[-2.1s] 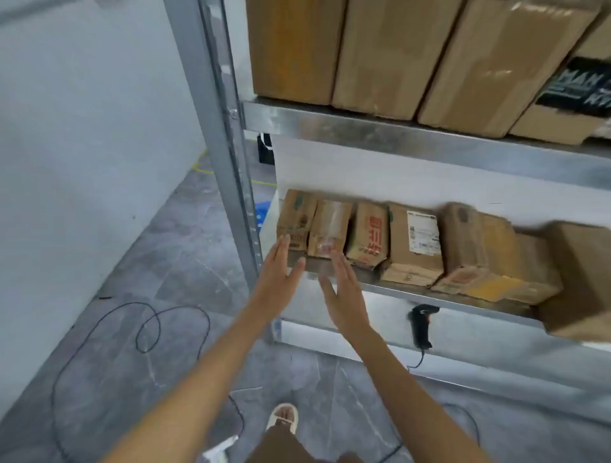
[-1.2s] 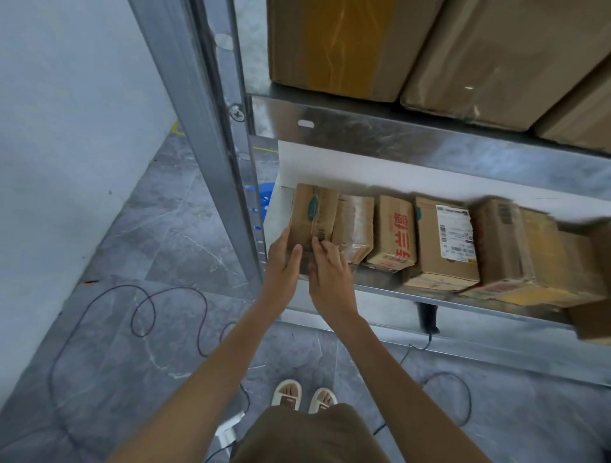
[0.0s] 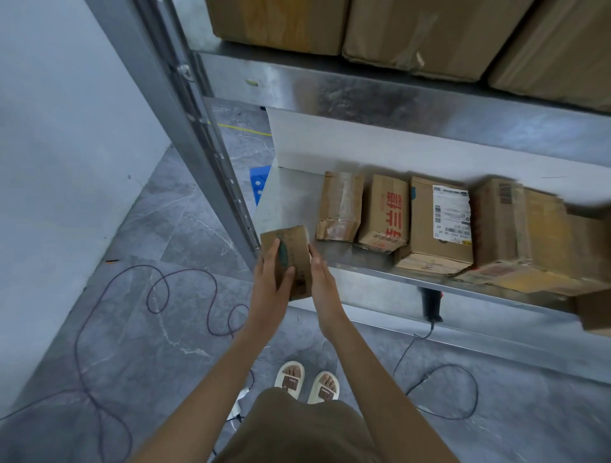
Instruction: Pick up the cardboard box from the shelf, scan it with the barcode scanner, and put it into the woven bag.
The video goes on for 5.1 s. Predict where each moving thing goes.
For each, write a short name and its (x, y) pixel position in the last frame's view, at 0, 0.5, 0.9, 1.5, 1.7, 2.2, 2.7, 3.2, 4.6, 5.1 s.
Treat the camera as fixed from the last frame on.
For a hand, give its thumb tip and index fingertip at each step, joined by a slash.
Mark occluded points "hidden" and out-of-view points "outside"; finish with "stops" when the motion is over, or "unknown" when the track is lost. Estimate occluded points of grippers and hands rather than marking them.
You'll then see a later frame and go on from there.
small cardboard box with green logo and white label: (289, 261) (287, 278) (315, 286) (422, 369) (477, 414) (489, 403) (468, 386) (471, 383) outside outside
black corded barcode scanner: (432, 304) (432, 304) (432, 304) (432, 304) (432, 304) (432, 304) (441, 292) (443, 298) outside outside
left hand: (289, 267)/(277, 238) (266, 265)/(264, 247) (299, 273)/(298, 246) (409, 350)/(413, 321) (444, 368)/(445, 345) (461, 348)/(453, 325) (449, 309)/(434, 283) (448, 310)/(447, 285) outside outside
right hand: (312, 255)/(305, 244) (281, 280)/(309, 250) (332, 278)/(344, 259) (458, 376)/(473, 360) (529, 430)/(525, 404) (521, 406)/(528, 394) (487, 388)/(496, 378) (494, 385)/(500, 377) outside outside

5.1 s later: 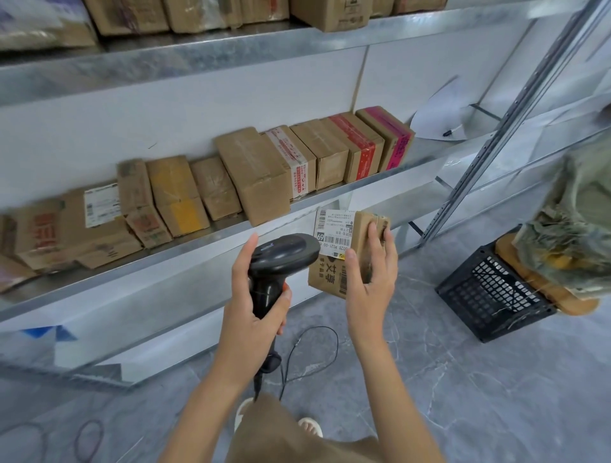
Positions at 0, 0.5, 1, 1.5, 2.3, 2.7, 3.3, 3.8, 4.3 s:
small cardboard box with green logo and white label: (346, 252) (352, 239) (436, 259) outside outside outside outside outside outside
black corded barcode scanner: (275, 275) (286, 239) (373, 206) (576, 188) outside outside outside outside outside
left hand: (288, 290)/(262, 236) (295, 246)/(271, 197) (377, 213)/(383, 171) (571, 197)/(602, 154) outside outside outside outside outside
right hand: (349, 252)/(370, 224) (355, 243)/(379, 221) (444, 254)/(473, 247) outside outside outside outside (609, 244)/outside (602, 244)/outside

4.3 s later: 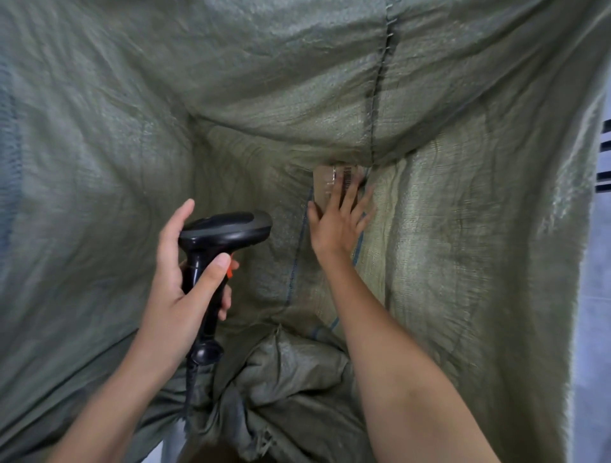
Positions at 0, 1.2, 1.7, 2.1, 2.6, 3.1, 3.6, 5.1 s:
small cardboard box with green logo and white label: (337, 189) outside hidden hidden hidden hidden hidden hidden
black corded barcode scanner: (216, 256) hidden hidden hidden hidden outside outside outside
right hand: (311, 204)/(344, 176) outside unknown

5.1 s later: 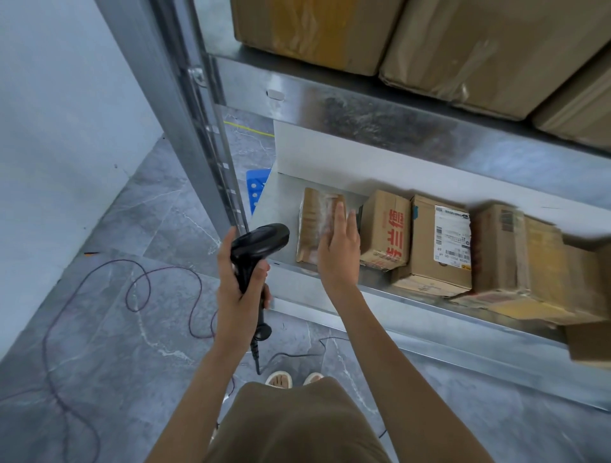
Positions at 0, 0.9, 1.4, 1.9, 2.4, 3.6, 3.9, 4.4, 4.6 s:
black corded barcode scanner: (253, 260) (234, 289) (234, 304) (240, 283) (254, 303) (511, 353) outside outside outside
taped cardboard box with black handwriting on label: (320, 227) (331, 231) (330, 243) (322, 248) (358, 237) outside outside outside outside
left hand: (262, 260)/(239, 228) (251, 293)/(213, 248) (247, 312)/(211, 266) (251, 286)/(219, 242) (259, 318)/(241, 268) (499, 365)/(519, 297) outside outside outside
right hand: (327, 226)/(344, 201) (341, 256)/(365, 218) (349, 267)/(367, 230) (302, 281)/(360, 232) (325, 267)/(391, 235) (567, 376)/outside outside outside outside

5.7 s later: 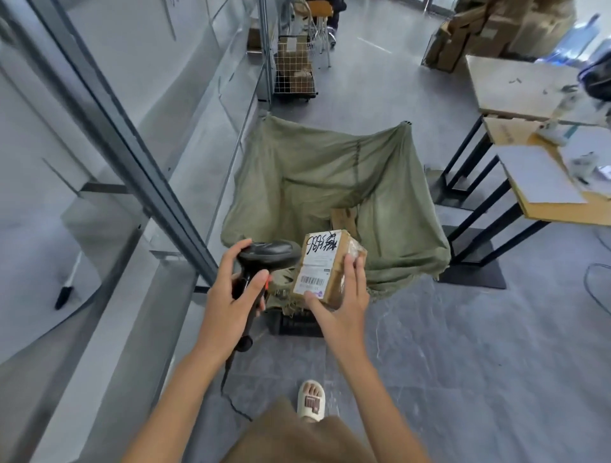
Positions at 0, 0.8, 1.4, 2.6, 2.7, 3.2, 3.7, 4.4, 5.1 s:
black corded barcode scanner: (260, 269) (303, 183) (302, 189) (314, 196) (314, 192) (295, 243) outside hidden hidden
taped cardboard box with black handwriting on label: (327, 266) (346, 239) (350, 248) (345, 244) (345, 244) (345, 244) (345, 244) hidden hidden
left hand: (268, 270)/(254, 241) (306, 183)/(301, 170) (304, 187)/(299, 179) (317, 196)/(312, 184) (316, 192)/(311, 180) (301, 238)/(277, 227) outside unknown
right hand: (305, 295)/(348, 253) (332, 247)/(348, 229) (334, 263)/(347, 240) (329, 233)/(351, 213) (332, 227)/(352, 207) (327, 230)/(325, 198) (237, 428)/(190, 383) unknown

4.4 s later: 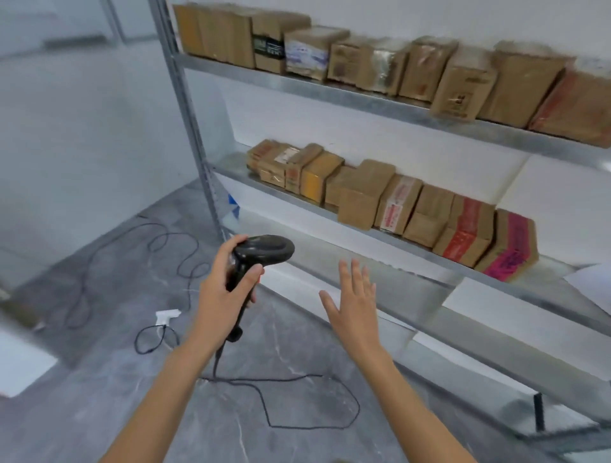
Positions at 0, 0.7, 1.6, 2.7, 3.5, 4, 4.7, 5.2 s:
black corded barcode scanner: (252, 265) (187, 166) (216, 117) (206, 129) (205, 129) (201, 125) stops
small cardboard box with red characters: (262, 155) (262, 155) (262, 155) (248, 158) (240, 153) (247, 153) (249, 152) (253, 155)
left hand: (258, 266)/(250, 236) (190, 167)/(179, 148) (217, 120)/(215, 105) (207, 129)/(207, 120) (206, 128)/(205, 120) (202, 125)/(201, 116) stops
right hand: (324, 287)/(345, 257) (242, 190)/(255, 170) (243, 145)/(259, 134) (245, 157)/(257, 152) (225, 149)/(243, 142) (239, 147)/(255, 143) (229, 148)/(250, 140) (239, 156)/(257, 143)

